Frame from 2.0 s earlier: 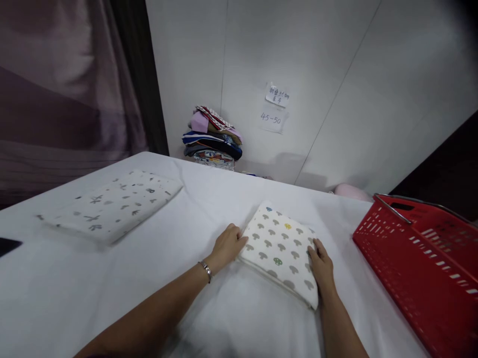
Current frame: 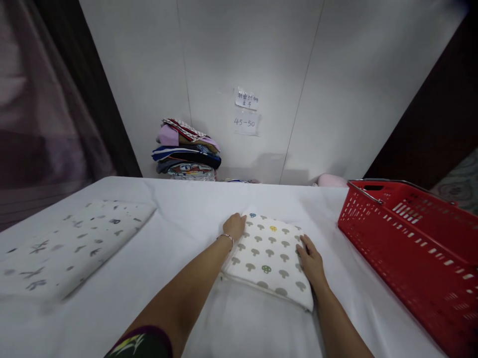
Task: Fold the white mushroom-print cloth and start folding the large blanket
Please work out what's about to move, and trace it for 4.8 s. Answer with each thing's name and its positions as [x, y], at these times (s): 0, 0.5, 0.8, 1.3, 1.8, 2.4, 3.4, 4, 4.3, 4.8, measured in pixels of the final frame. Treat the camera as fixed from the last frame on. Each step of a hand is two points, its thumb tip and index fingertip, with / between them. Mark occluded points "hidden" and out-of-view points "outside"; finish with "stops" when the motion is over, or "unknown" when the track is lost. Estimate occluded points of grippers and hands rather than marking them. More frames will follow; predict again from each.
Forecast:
left hand: [244, 216]/[241, 221] [243, 221]/[238, 226] [234, 233]/[229, 234] [232, 236]/[227, 240] [231, 235]/[228, 242] [226, 274]/[222, 280] [227, 299]/[227, 291] [226, 295]/[224, 306] [227, 297]/[222, 309] [221, 278]/[220, 288]
right hand: [298, 245]/[299, 236] [296, 246]/[299, 236] [291, 239]/[290, 229] [236, 293]/[235, 265] [228, 316]/[222, 284] [234, 311]/[222, 295] [237, 310]/[225, 295] [238, 309]/[226, 293] [236, 311]/[223, 294] [236, 311]/[222, 296]

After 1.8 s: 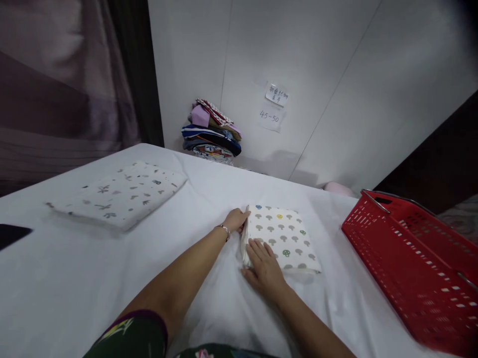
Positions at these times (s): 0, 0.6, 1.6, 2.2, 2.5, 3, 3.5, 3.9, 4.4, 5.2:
left hand: [250, 213]/[246, 219] [248, 240]/[243, 245] [248, 258]/[247, 253] [249, 254]/[245, 262] [249, 255]/[243, 263] [243, 242]/[240, 250] [247, 244]/[245, 249] [245, 243]/[241, 248] [248, 232]/[245, 239] [248, 234]/[245, 239]
right hand: [246, 271]/[244, 246] [254, 266]/[246, 252] stops

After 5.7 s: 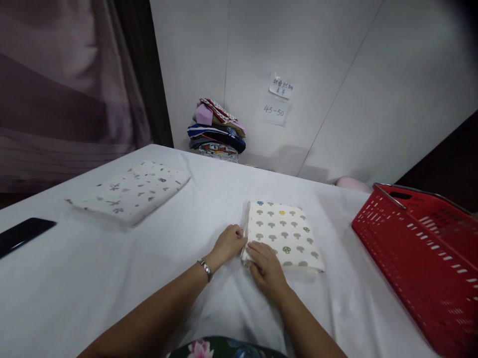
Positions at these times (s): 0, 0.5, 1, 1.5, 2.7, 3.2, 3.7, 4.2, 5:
left hand: [244, 239]/[242, 238] [245, 243]/[242, 245] [241, 243]/[239, 246] [246, 242]/[241, 248] [250, 205]/[255, 201] [247, 203]/[251, 202] [247, 204]/[251, 202] [264, 210]/[265, 202] [261, 210]/[259, 201]
right hand: [252, 263]/[245, 249] [255, 261]/[249, 248] [254, 262]/[247, 250] [254, 263]/[245, 252] [245, 271]/[238, 252] [243, 271]/[239, 250] [242, 271]/[238, 250] [243, 271]/[238, 250] [259, 263]/[257, 242]

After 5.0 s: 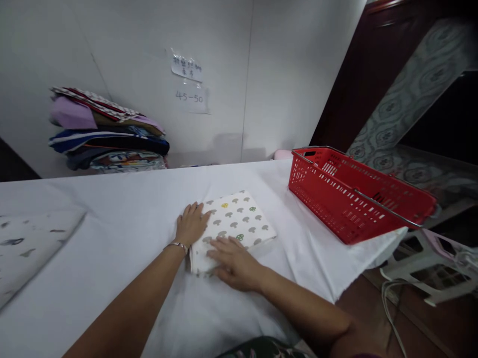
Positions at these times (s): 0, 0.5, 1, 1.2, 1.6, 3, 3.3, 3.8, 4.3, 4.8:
left hand: [207, 214]/[203, 205] [208, 213]/[203, 205] [210, 214]/[203, 204] [212, 219]/[202, 210] [209, 220]/[202, 211] [201, 221]/[196, 212] [201, 221]/[195, 212] unknown
right hand: [217, 271]/[208, 251] [220, 274]/[219, 246] [188, 302]/[187, 270] [187, 301]/[185, 270] [204, 266]/[197, 250] [212, 207]/[214, 201] [226, 206]/[229, 197] [189, 219]/[189, 213] [188, 266]/[198, 231] [185, 278]/[197, 241]

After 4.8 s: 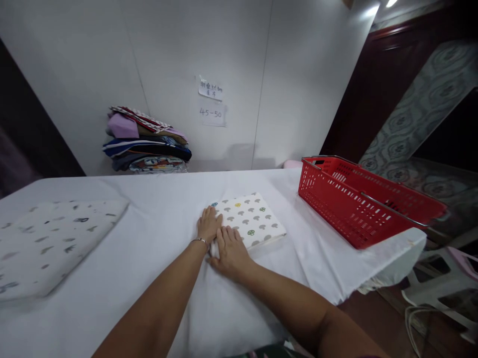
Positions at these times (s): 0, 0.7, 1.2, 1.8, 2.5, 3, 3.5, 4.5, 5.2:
right hand: [208, 259]/[218, 230] [212, 275]/[213, 245] [244, 205]/[247, 196] [247, 204]/[249, 197] [256, 209]/[257, 201] [262, 210]/[265, 202] [269, 213]/[272, 207] [250, 249]/[242, 242] [246, 254]/[237, 247]

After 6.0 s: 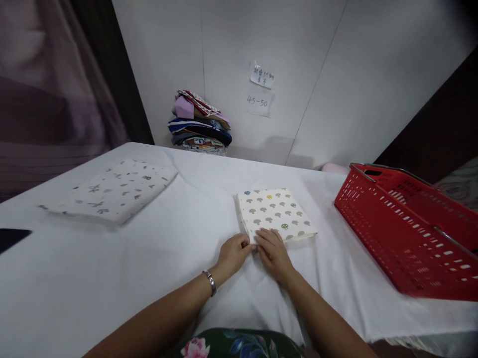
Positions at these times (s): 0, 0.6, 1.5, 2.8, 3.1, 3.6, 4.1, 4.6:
left hand: [253, 245]/[247, 251] [253, 245]/[247, 253] [236, 202]/[234, 199] [256, 202]/[253, 193] [262, 209]/[259, 199] [265, 214]/[262, 203] [269, 249]/[277, 232] [266, 244]/[273, 233]
right hand: [261, 247]/[254, 239] [260, 249]/[252, 238] [256, 244]/[249, 238] [254, 247]/[247, 241] [252, 247]/[247, 239] [310, 221]/[306, 214] [307, 217]/[306, 219] [306, 228]/[305, 227]

